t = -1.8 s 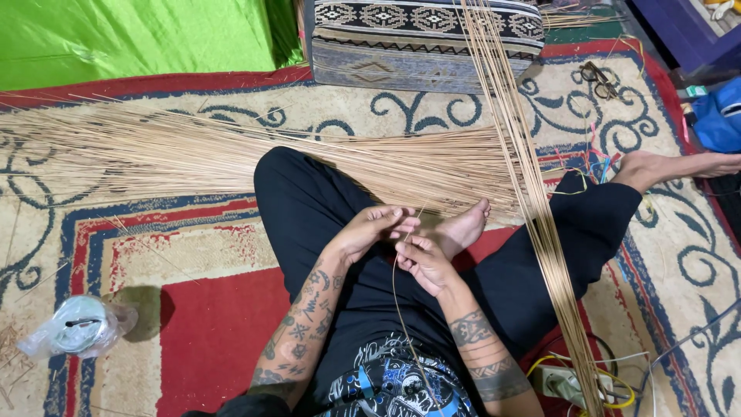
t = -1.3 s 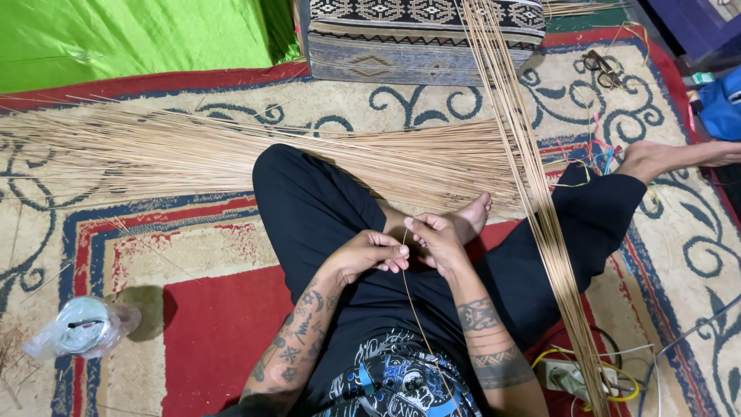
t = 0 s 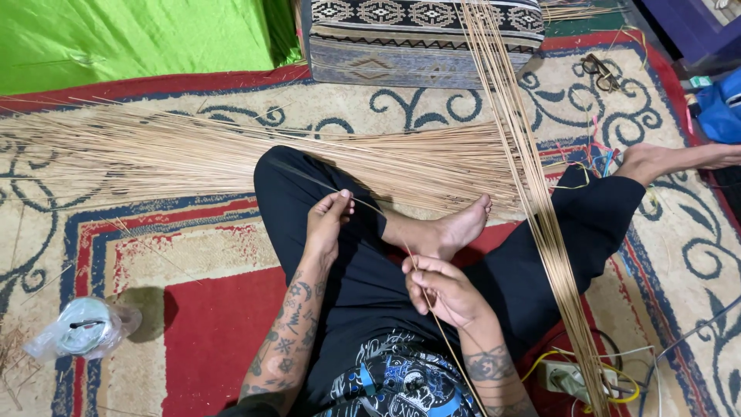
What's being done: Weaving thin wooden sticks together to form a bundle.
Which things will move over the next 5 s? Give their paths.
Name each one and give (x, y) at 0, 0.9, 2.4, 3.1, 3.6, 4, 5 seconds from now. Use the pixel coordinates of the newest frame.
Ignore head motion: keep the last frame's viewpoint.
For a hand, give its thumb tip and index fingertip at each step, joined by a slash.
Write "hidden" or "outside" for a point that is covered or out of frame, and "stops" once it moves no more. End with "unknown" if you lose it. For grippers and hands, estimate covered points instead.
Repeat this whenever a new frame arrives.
thin wooden stick: (415, 266) (466, 249) (320, 189) hidden hidden hidden hidden
left hand: (348, 193)/(352, 194) (186, 134)/(187, 128) (304, 188)/(309, 184) (357, 209)/(358, 200) (359, 211)/(361, 203) (378, 201)/(379, 197) (395, 226)/(394, 222)
right hand: (415, 273)/(400, 267) (507, 281)/(465, 244) (445, 192)/(449, 194) (445, 174)/(441, 172) (536, 210)/(533, 194) (555, 260)/(562, 252) (433, 206)/(435, 204)

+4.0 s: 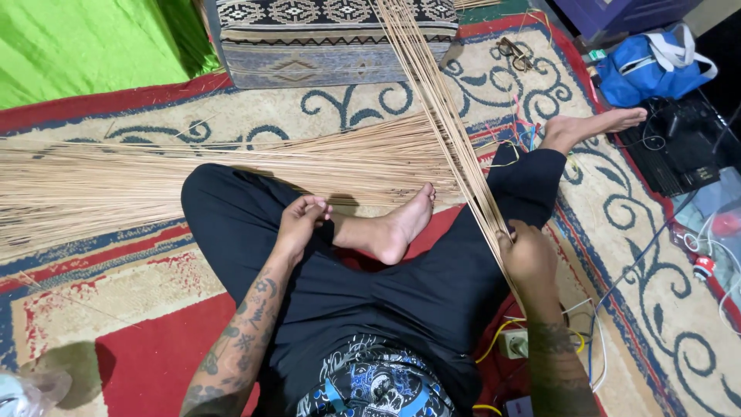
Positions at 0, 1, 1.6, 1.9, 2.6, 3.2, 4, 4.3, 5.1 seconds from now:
thin wooden stick: hidden hidden hidden hidden hidden (450, 191) (487, 195) (532, 194) (542, 185)
left hand: (324, 203)/(325, 199) (344, 226)/(344, 222) (345, 225)/(344, 220) (344, 225)/(344, 221) (344, 227)/(344, 223) (345, 227)/(343, 222) (342, 227)/(341, 221) (342, 227)/(342, 221) (352, 221)/(351, 209)
right hand: (500, 234)/(505, 225) (382, 199)/(383, 197) (405, 178)/(408, 179) (397, 198)/(400, 193) (399, 183)/(395, 185) (454, 182)/(444, 183) (488, 192)/(478, 190) (523, 207)/(515, 201) (384, 197)/(381, 192)

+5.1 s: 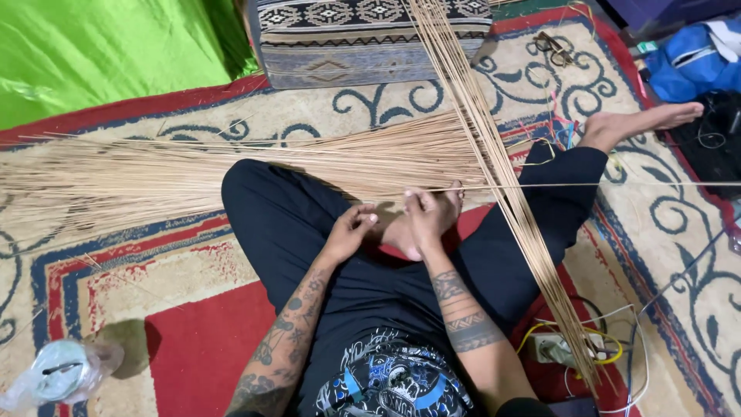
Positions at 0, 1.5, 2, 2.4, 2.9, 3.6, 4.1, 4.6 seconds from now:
thin wooden stick: (573, 184) (451, 280) (453, 275) (461, 278) (449, 274) (440, 278) (417, 246) (414, 251)
left hand: (376, 218)/(375, 206) (337, 195)/(338, 189) (336, 196)/(339, 192) (357, 205)/(359, 198) (347, 202)/(345, 192) (353, 202)/(348, 191) (338, 196)/(328, 181) (337, 197)/(330, 186)
right hand: (408, 194)/(405, 190) (365, 236)/(380, 195) (372, 222)/(372, 208) (376, 216)/(375, 220) (375, 219)/(373, 225) (378, 215)/(373, 228) (389, 216)/(390, 241) (391, 225)/(397, 249)

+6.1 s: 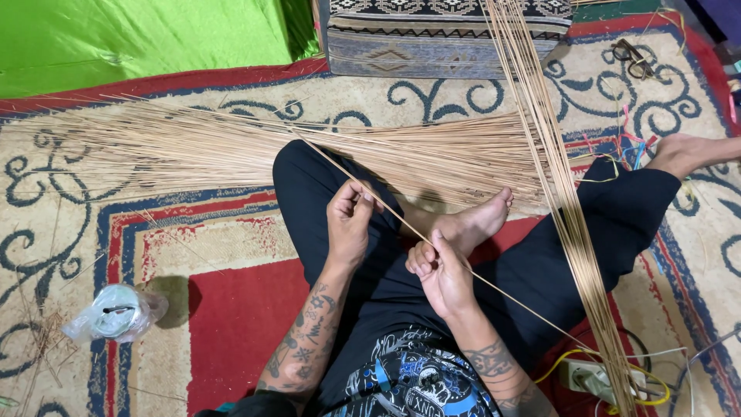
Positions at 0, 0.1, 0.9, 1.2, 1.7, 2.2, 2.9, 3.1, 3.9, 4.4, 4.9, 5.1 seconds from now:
thin wooden stick: (452, 257) (452, 257) (456, 253) (459, 253) (456, 253) (453, 259) (462, 261) (464, 255) (591, 233) (556, 150) hidden hidden
left hand: (372, 191)/(377, 196) (370, 192)/(374, 196) (333, 181)/(325, 175) (382, 190)/(383, 184) (378, 189)/(380, 186) (374, 195)/(376, 195) (369, 188)/(376, 186) (378, 193)/(384, 193) (371, 205)/(328, 198) (423, 251)/(427, 241) (410, 242)/(411, 235) (412, 239)/(413, 233)
right hand: (439, 232)/(433, 258) (437, 231)/(431, 259) (447, 228)/(442, 255) (447, 226)/(447, 252) (444, 228)/(440, 254) (438, 230)/(430, 257) (440, 232)/(426, 231) (426, 237)/(425, 229) (473, 221)/(459, 214) (512, 217)/(509, 202) (590, 256)/(594, 245) (534, 223)/(534, 215)

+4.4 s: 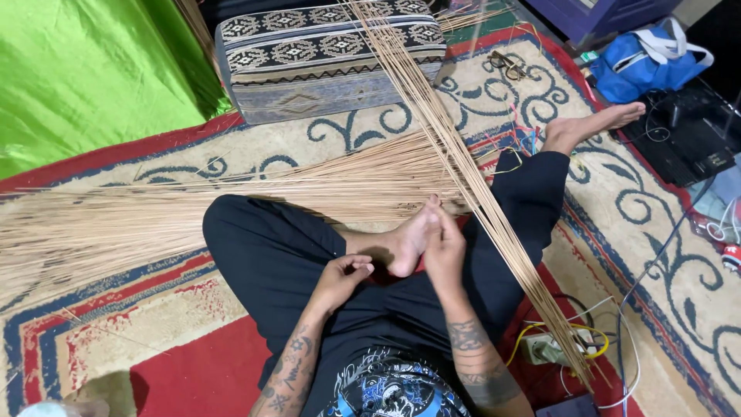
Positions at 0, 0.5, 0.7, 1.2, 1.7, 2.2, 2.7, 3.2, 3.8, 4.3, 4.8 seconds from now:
thin wooden stick: hidden hidden hidden hidden hidden (106, 195) (79, 227) (109, 225) (176, 228) stops
left hand: (370, 269)/(372, 259) (357, 264)/(357, 257) (359, 261)/(359, 254) (354, 254)/(353, 249) (357, 255)/(357, 248) (306, 221)/(300, 210) (252, 215)/(255, 206) (258, 215)/(259, 205) (264, 216)/(263, 209) (271, 219)/(271, 209) (277, 221)/(275, 216)
right hand: (435, 217)/(429, 204) (514, 235)/(514, 225) (458, 217)/(456, 211) (380, 220)/(380, 216) (409, 202)/(405, 199) (385, 211)/(383, 208) (381, 222)/(381, 214) (394, 207)/(392, 208) (392, 208)/(396, 211) (398, 205)/(398, 206) (393, 208)/(389, 208)

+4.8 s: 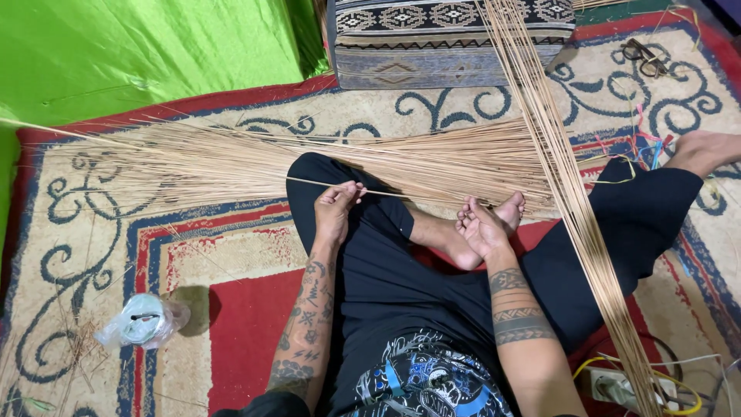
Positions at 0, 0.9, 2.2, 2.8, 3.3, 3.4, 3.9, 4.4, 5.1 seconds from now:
thin wooden stick: (266, 174) (267, 190) (269, 178) (268, 194) (299, 216) (289, 222) (325, 194) (524, 136) (507, 212)
left hand: (354, 187)/(353, 182) (326, 186)/(330, 174) (347, 181)/(349, 184) (332, 181)/(344, 174) (260, 206)/(282, 197) (186, 226)/(211, 210) (302, 190)/(314, 184) (413, 214)/(417, 199) (255, 187)/(260, 185)
right hand: (471, 198)/(465, 197) (497, 193)/(489, 193) (495, 190)/(487, 195) (485, 193)/(477, 196) (402, 209)/(388, 212) (416, 199)/(399, 206) (416, 225)/(423, 205) (479, 196)/(462, 190) (591, 222)/(586, 211)

